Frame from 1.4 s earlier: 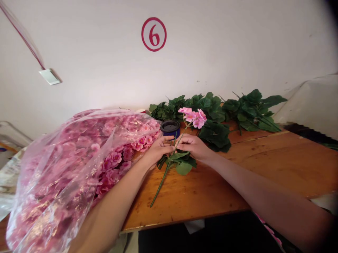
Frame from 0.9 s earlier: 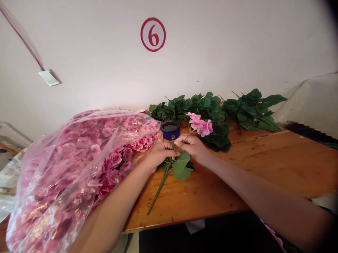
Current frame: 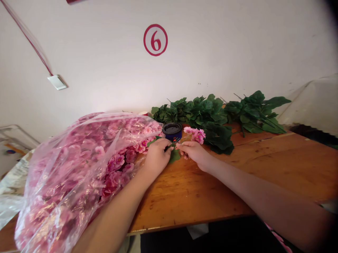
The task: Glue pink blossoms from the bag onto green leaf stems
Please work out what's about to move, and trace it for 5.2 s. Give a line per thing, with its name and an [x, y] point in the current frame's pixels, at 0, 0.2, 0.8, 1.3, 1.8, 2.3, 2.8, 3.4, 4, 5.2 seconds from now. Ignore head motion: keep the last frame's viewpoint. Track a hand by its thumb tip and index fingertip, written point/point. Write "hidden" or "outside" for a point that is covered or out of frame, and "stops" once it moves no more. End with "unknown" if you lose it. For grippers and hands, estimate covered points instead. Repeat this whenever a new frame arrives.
green leaf stem with pink flower head: [174, 150] [174, 153] [174, 159] [176, 159] [176, 160] stops
left hand: [171, 148]/[171, 152] [174, 150]/[170, 154] [176, 153]/[172, 156] [178, 154]/[175, 157] [180, 156]/[176, 158] [180, 157]/[178, 158] [183, 157]/[177, 161] [180, 159]/[177, 159] [177, 159]/[177, 158] [180, 152]/[177, 161]
right hand: [176, 145]/[181, 153] [177, 147]/[180, 154] [180, 146]/[181, 154] [184, 149]/[180, 151] [182, 148]/[178, 148] [181, 150]/[177, 151] [182, 154]/[178, 158] [184, 153]/[179, 155] stops

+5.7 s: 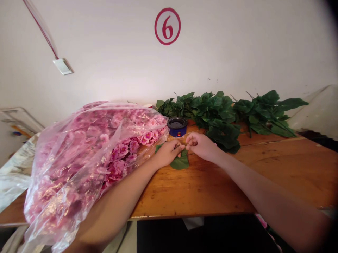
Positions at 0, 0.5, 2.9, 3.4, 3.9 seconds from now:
light pink blossom cluster: hidden hidden [134, 143] [131, 145] [148, 140]
right hand: [188, 148]/[187, 144] [189, 148]/[186, 144] [120, 161]/[116, 155] [130, 147]/[129, 144] [171, 133]/[172, 127]

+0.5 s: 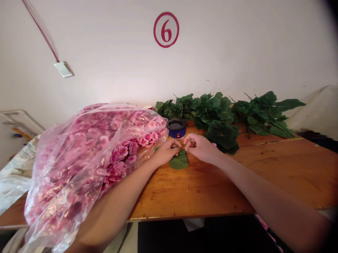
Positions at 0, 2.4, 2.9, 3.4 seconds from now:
light pink blossom cluster: hidden [134, 145] [130, 147] [147, 142]
right hand: [188, 149]/[185, 145] [120, 162]/[116, 156] [129, 149]/[128, 145] [170, 134]/[170, 128]

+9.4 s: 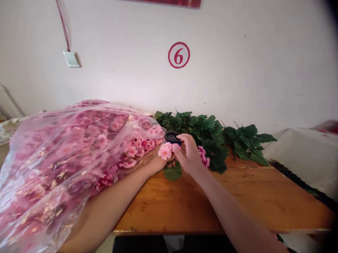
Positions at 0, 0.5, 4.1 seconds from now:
small pink blossom: [166, 151] [168, 153] [168, 160]
right hand: [176, 149]/[176, 139] [178, 147]/[175, 142] [170, 162]/[168, 167]

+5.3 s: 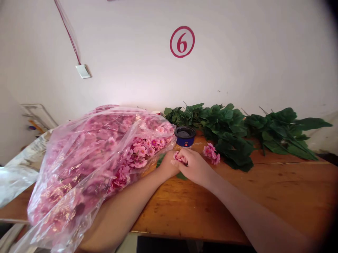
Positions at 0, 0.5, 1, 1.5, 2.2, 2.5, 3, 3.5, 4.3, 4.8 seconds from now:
green leaf stem with pink flower head: [180, 174] [185, 167] stops
small pink blossom: [179, 157] [184, 149] [188, 122] [186, 127] [183, 128] [185, 124] [182, 128] [190, 134] [205, 144] [204, 144]
left hand: [185, 161]/[183, 165] [185, 160]/[184, 150] [185, 159]/[187, 155] [186, 159]/[189, 156] [186, 160]/[188, 156] [186, 160]/[188, 156] [186, 160]/[189, 156] [186, 160]/[185, 157] stops
right hand: [175, 160]/[181, 163] [187, 149]/[188, 154] [188, 120]/[191, 125] [186, 126]/[188, 130] [185, 127]/[187, 130] [186, 123]/[188, 127] [185, 128]/[186, 131] unknown

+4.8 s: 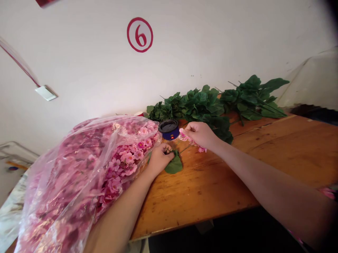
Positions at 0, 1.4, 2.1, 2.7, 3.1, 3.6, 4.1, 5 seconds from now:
small pink blossom: [184, 134] [185, 142] [185, 145] hidden hidden hidden [189, 148] [187, 147]
left hand: [173, 154]/[171, 152] [178, 155]/[174, 158] [178, 156]/[175, 159] [177, 156]/[173, 160] [177, 156]/[173, 159] [177, 156]/[172, 159] [177, 158]/[176, 153] [174, 155]/[177, 154]
right hand: [181, 130]/[188, 136] [186, 146]/[187, 151] [185, 149]/[185, 152] [182, 150]/[184, 152] [182, 150]/[183, 152] [181, 151]/[183, 154] [183, 146]/[184, 148] [183, 146]/[185, 149]

